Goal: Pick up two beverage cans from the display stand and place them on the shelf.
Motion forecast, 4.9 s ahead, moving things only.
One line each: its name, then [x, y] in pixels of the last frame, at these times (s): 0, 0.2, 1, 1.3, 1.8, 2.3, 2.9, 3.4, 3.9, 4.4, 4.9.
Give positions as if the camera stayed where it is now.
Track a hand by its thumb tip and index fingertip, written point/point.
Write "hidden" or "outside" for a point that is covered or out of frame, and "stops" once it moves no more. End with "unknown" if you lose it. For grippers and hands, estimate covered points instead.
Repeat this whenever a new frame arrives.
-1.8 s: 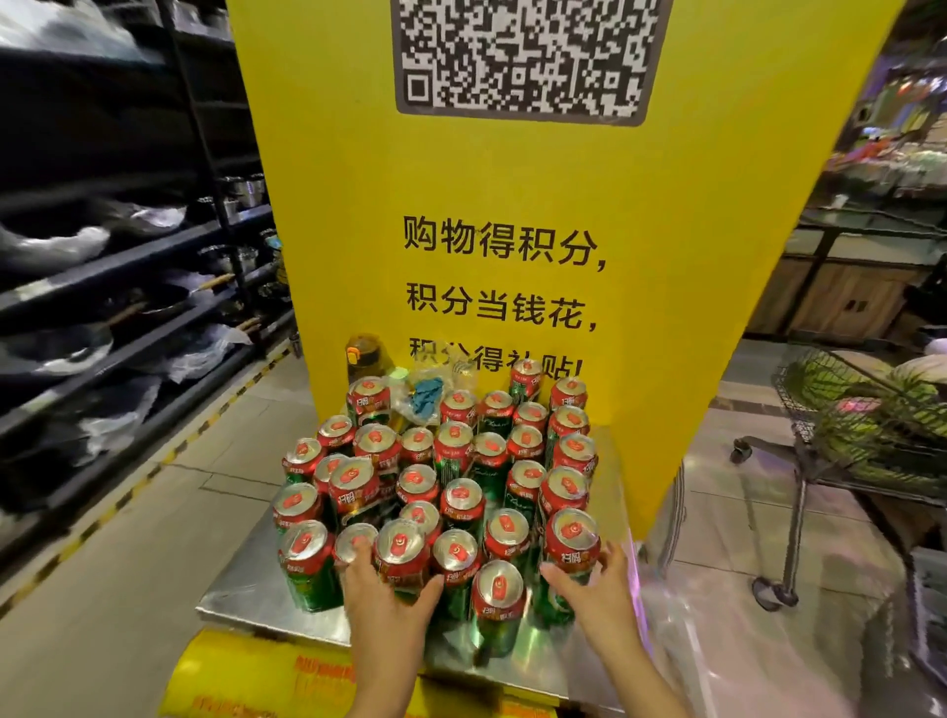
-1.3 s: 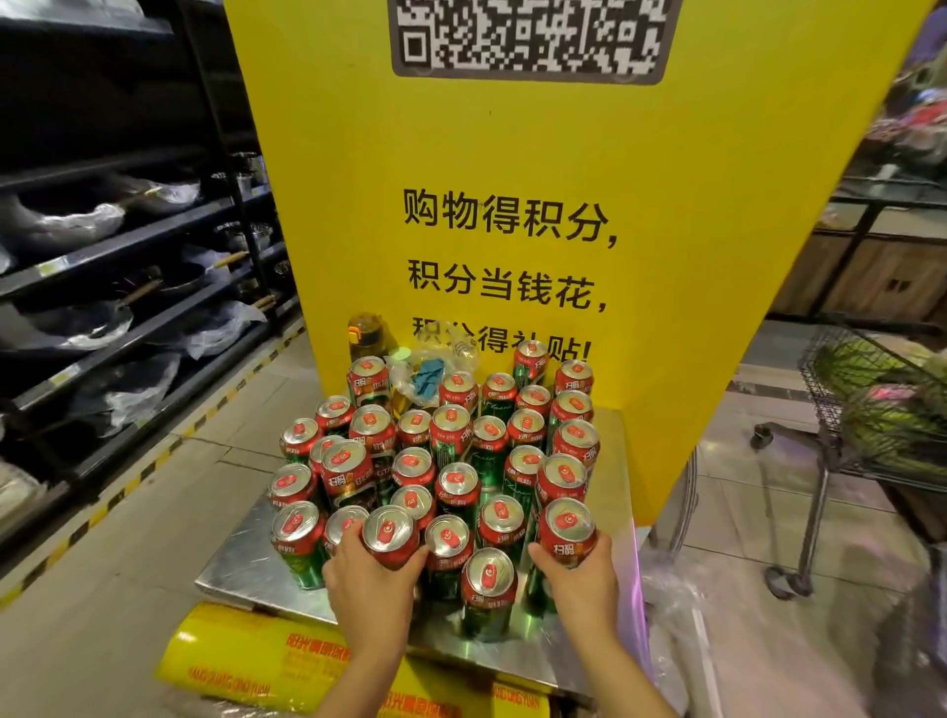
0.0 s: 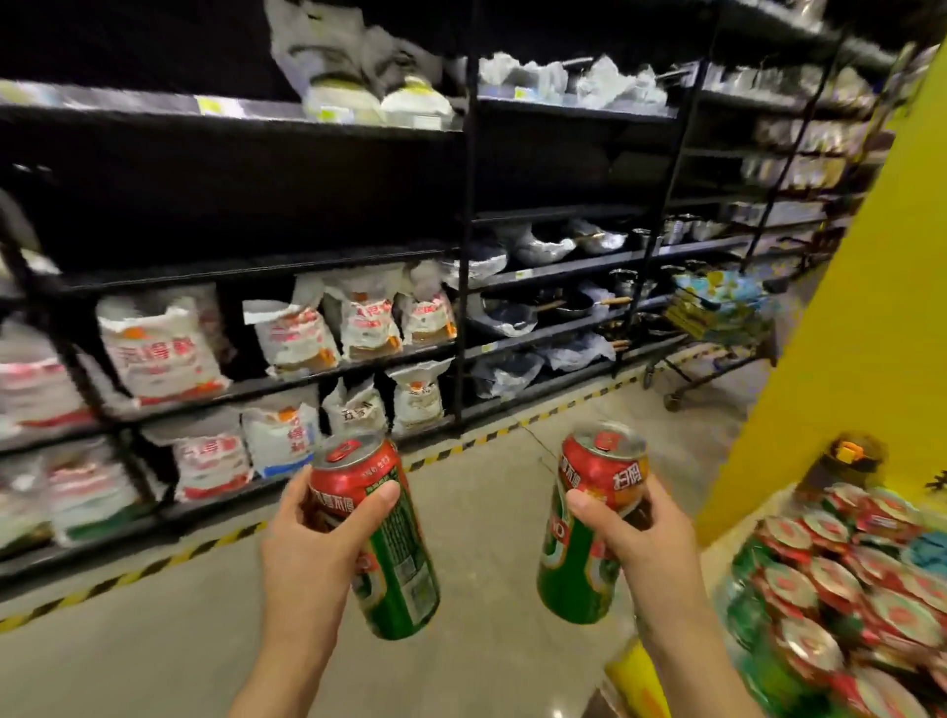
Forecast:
tall green and red beer can: [376, 533] [200, 503] [73, 302] [47, 269] [45, 220] [57, 210] [63, 221] [66, 223] [69, 231] stops
tall green and red beer can: [590, 521] [408, 471] [185, 292] [141, 266] [109, 221] [115, 214] [110, 228] [112, 229] stops
left hand: [398, 491]/[361, 449] [231, 461]/[201, 433] [83, 284]/[67, 280] [62, 259]/[44, 251] [59, 212]/[45, 206] [70, 203]/[55, 203] [80, 223]/[63, 213] [81, 223]/[58, 210] [91, 248]/[67, 240] [93, 256]/[67, 246] [93, 259]/[75, 252]
right hand: [556, 506]/[581, 466] [388, 459]/[410, 430] [164, 283]/[187, 277] [122, 256]/[144, 259] [95, 214]/[113, 218] [100, 211]/[114, 208] [93, 228]/[115, 220] [100, 232]/[116, 220] [103, 254]/[125, 233] [107, 257]/[121, 243] [109, 258]/[123, 246]

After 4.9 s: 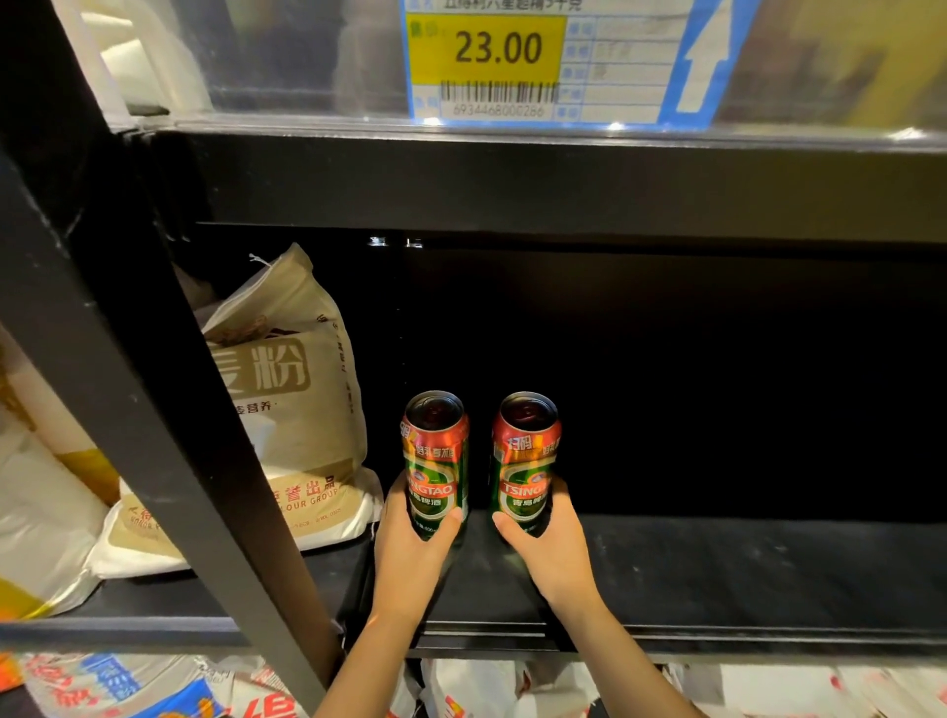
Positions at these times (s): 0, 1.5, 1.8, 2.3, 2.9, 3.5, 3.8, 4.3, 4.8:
tall green and red beer can: [435, 460] [440, 458] [435, 441] [434, 435] [431, 440] hidden hidden hidden hidden
tall green and red beer can: [524, 460] [508, 456] [500, 440] [498, 436] [492, 440] hidden hidden hidden hidden
left hand: [460, 513]/[427, 476] [465, 516]/[427, 474] [463, 495]/[427, 457] [458, 487]/[425, 450] [524, 577]/[508, 532] unknown
right hand: [492, 517]/[524, 476] [479, 518]/[514, 477] [475, 497]/[508, 461] [474, 492]/[505, 456] [617, 581]/[631, 545] unknown

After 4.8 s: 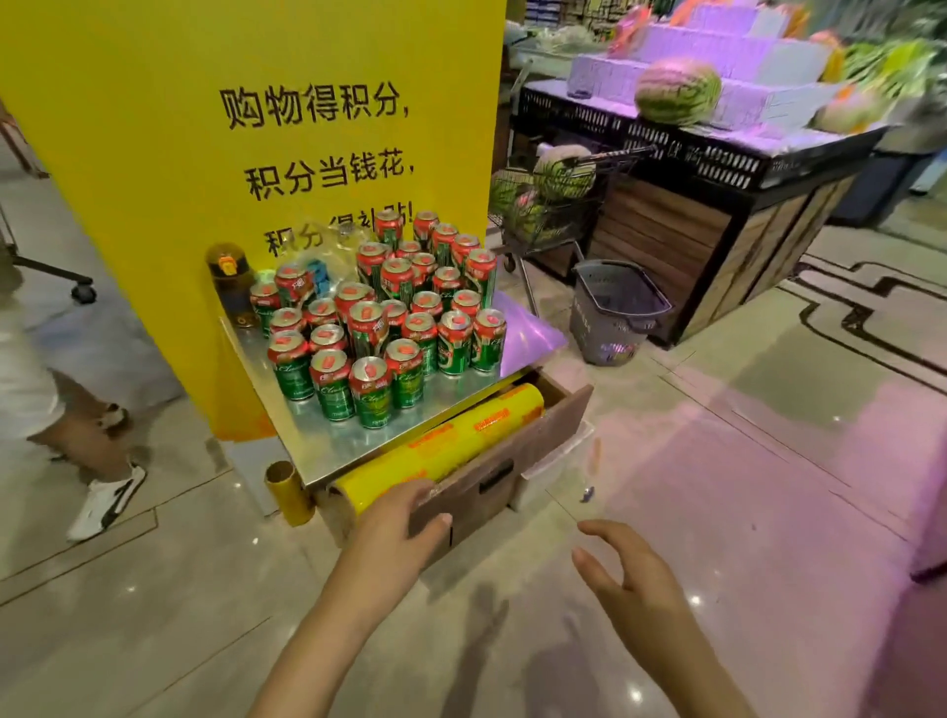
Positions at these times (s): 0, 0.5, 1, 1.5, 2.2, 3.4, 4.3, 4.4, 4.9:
tall green and red beer can: [367, 329] [367, 329] [367, 329] [372, 326] [338, 254] [356, 245] [327, 407] [279, 463] hidden
tall green and red beer can: [354, 299] [354, 299] [354, 299] [354, 299] [360, 297] [420, 222] [384, 309] [340, 344] outside
left hand: [449, 507]/[437, 470] [432, 409]/[414, 393] [376, 338]/[353, 316] [392, 328]/[356, 303] [368, 251]/[323, 228] [365, 211]/[334, 208] [306, 334]/[237, 367] [249, 386]/[167, 430] unknown
right hand: [571, 548]/[569, 523] [522, 376]/[515, 362] [429, 301]/[421, 295] [353, 284]/[345, 273] [358, 314]/[354, 283] [408, 209]/[408, 201] [357, 277]/[322, 284] [304, 311]/[267, 317] unknown

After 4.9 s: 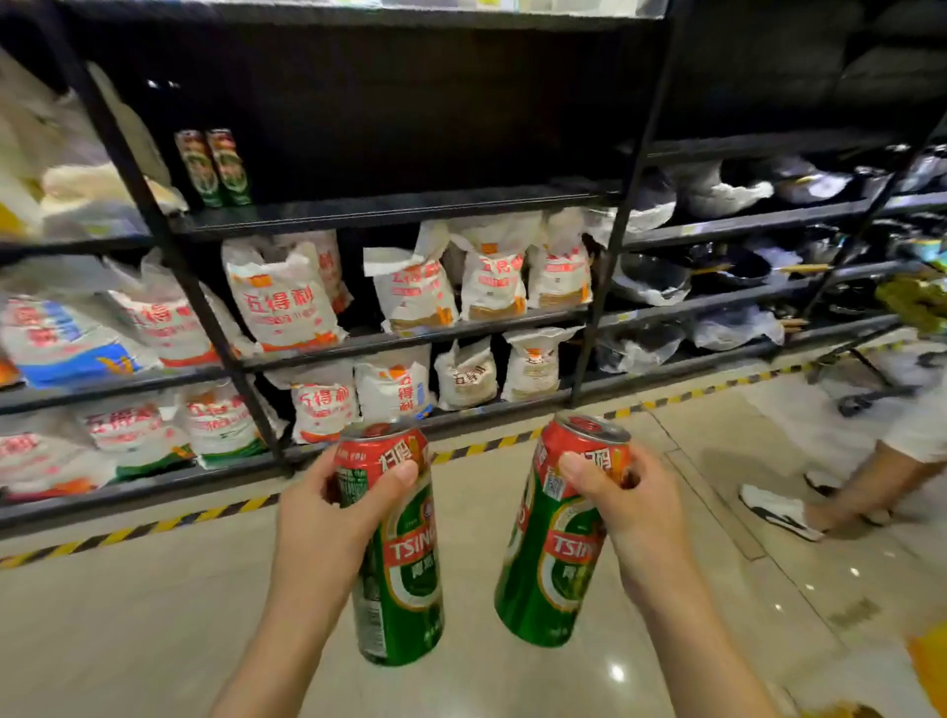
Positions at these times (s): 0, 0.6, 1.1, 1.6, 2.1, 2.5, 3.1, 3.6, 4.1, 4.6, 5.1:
tall green and red beer can: [392, 542] [271, 291] [179, 232] [166, 169] [180, 147] [174, 144] [170, 142] [185, 168] stops
tall green and red beer can: [559, 529] [370, 295] [265, 227] [230, 179] [228, 147] [219, 151] [214, 152] [229, 168] stops
left hand: [413, 472]/[394, 437] [280, 279]/[267, 276] [185, 231]/[169, 222] [184, 172]/[174, 166] [198, 150]/[180, 145] [197, 150]/[173, 144] [194, 153]/[174, 144] [218, 201]/[182, 189] [213, 207]/[190, 191] stops
right hand: [555, 474]/[567, 435] [363, 276]/[374, 261] [259, 217]/[269, 205] [232, 176]/[245, 165] [219, 147]/[239, 138] [211, 153]/[232, 145] [211, 163]/[226, 150] [230, 204]/[245, 183] [233, 207]/[247, 193] stops

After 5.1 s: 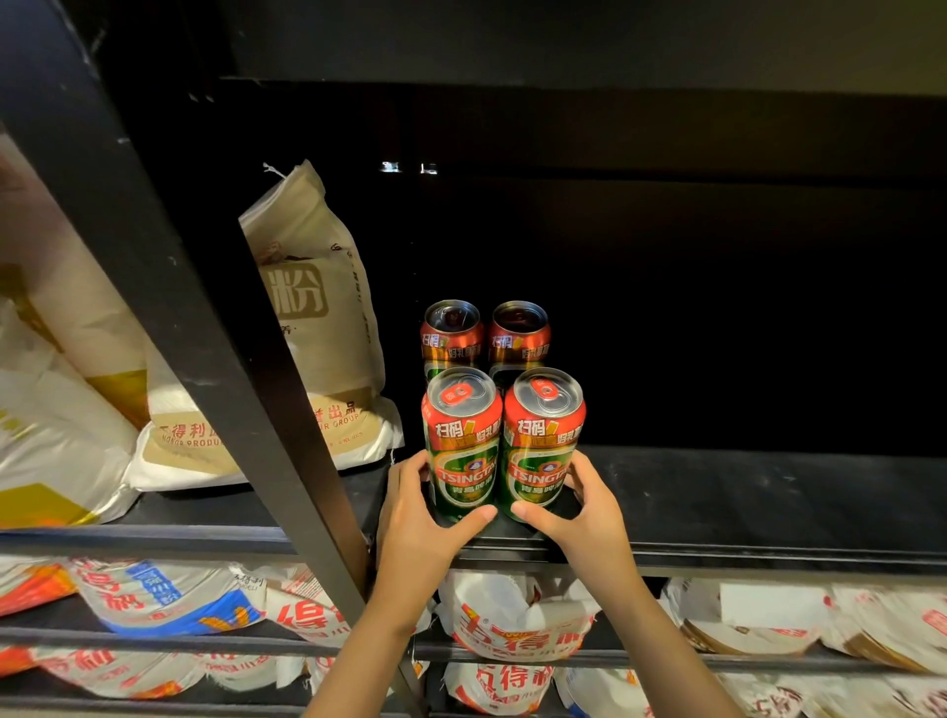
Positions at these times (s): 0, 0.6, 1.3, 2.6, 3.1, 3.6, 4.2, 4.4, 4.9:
tall green and red beer can: [462, 443] [455, 441] [449, 426] [442, 419] stops
tall green and red beer can: [540, 441] [536, 441] [523, 427] [511, 418] stops
left hand: [490, 506]/[443, 450] [476, 503]/[441, 453] [469, 486]/[432, 438] [625, 676]/[612, 593] unknown
right hand: [512, 506]/[541, 451] [504, 509]/[539, 449] [499, 491]/[527, 436] outside/[776, 694] unknown

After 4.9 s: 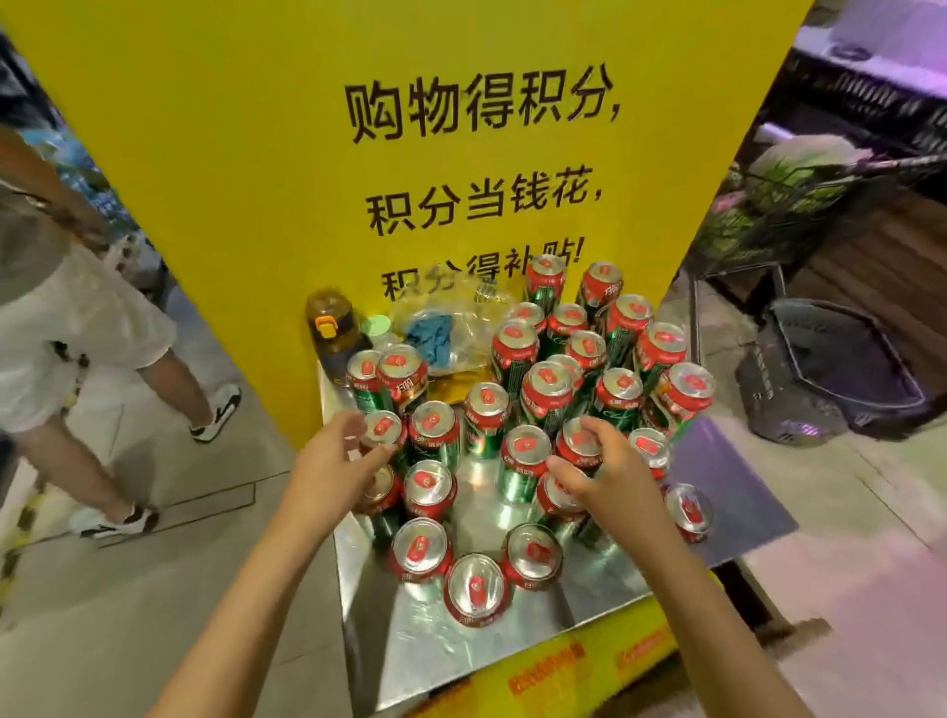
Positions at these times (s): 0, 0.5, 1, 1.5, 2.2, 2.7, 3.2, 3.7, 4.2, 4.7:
tall green and red beer can: [402, 379] [402, 378] [397, 361] [376, 317] outside hidden hidden hidden hidden hidden
tall green and red beer can: [545, 395] [545, 391] [549, 378] [561, 310] outside hidden hidden hidden hidden hidden
left hand: [389, 450]/[368, 416] [437, 387]/[398, 358] [434, 360]/[391, 334] [405, 288]/[343, 262] unknown
right hand: [546, 464]/[572, 422] [511, 401]/[553, 370] [519, 386]/[547, 356] [537, 295]/[574, 250] outside unknown

